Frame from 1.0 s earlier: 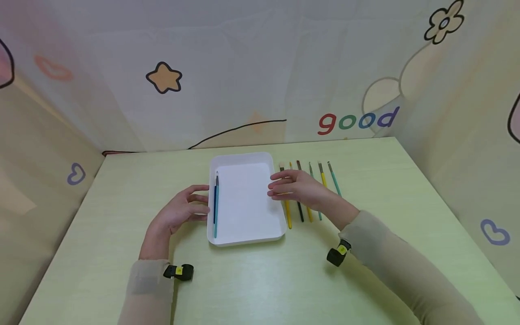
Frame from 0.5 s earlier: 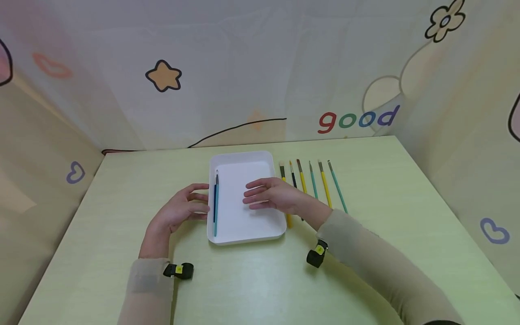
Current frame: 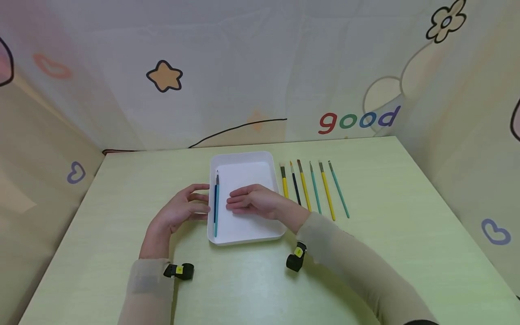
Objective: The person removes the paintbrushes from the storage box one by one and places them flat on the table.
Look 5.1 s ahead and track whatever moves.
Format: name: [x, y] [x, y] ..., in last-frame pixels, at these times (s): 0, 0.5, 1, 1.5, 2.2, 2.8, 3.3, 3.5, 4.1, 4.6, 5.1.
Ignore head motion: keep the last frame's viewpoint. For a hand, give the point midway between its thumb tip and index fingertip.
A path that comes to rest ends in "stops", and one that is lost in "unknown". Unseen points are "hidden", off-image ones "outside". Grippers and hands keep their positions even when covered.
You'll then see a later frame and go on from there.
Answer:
teal paintbrush: [217, 205] [217, 205] [214, 206] [213, 207] [213, 206] [219, 206] [234, 203] [241, 200] [270, 195] [289, 192] [316, 185]
right hand: [238, 196] [230, 194] [226, 194] [220, 198] [218, 202] [224, 201] [237, 196] [244, 195] [271, 189] [289, 186] [313, 178]

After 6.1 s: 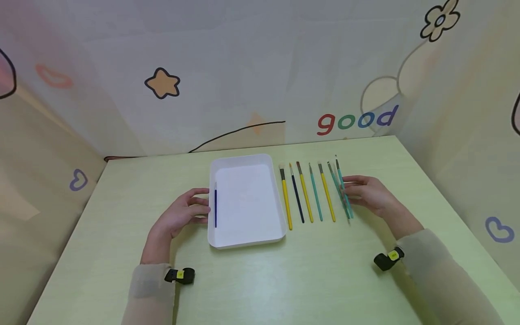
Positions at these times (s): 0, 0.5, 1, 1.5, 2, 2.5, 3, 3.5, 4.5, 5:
right hand: [339, 182] [345, 185] [346, 185] [346, 186] [345, 186] [341, 175] [310, 175] [285, 182] [247, 187] [234, 187]

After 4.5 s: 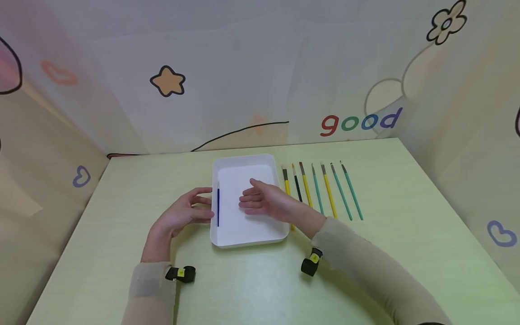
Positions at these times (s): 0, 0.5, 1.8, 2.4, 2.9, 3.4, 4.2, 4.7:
thin dark blue paintbrush: [219, 204] [219, 204] [216, 206] [215, 212] [218, 212] [229, 208] [257, 204] [279, 204]
right hand: [250, 187] [238, 187] [225, 196] [220, 204] [223, 203] [232, 199] [257, 194] [278, 193]

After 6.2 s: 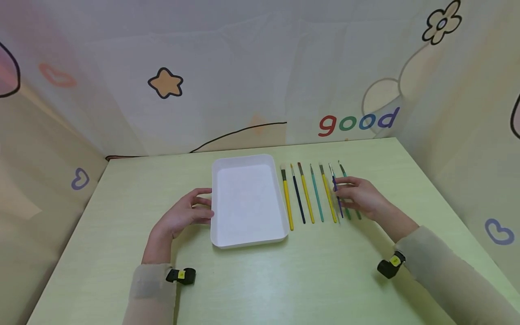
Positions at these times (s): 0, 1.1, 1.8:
thin dark blue paintbrush: [336, 192] [360, 191] [362, 190]
right hand: [332, 184] [354, 182] [357, 184]

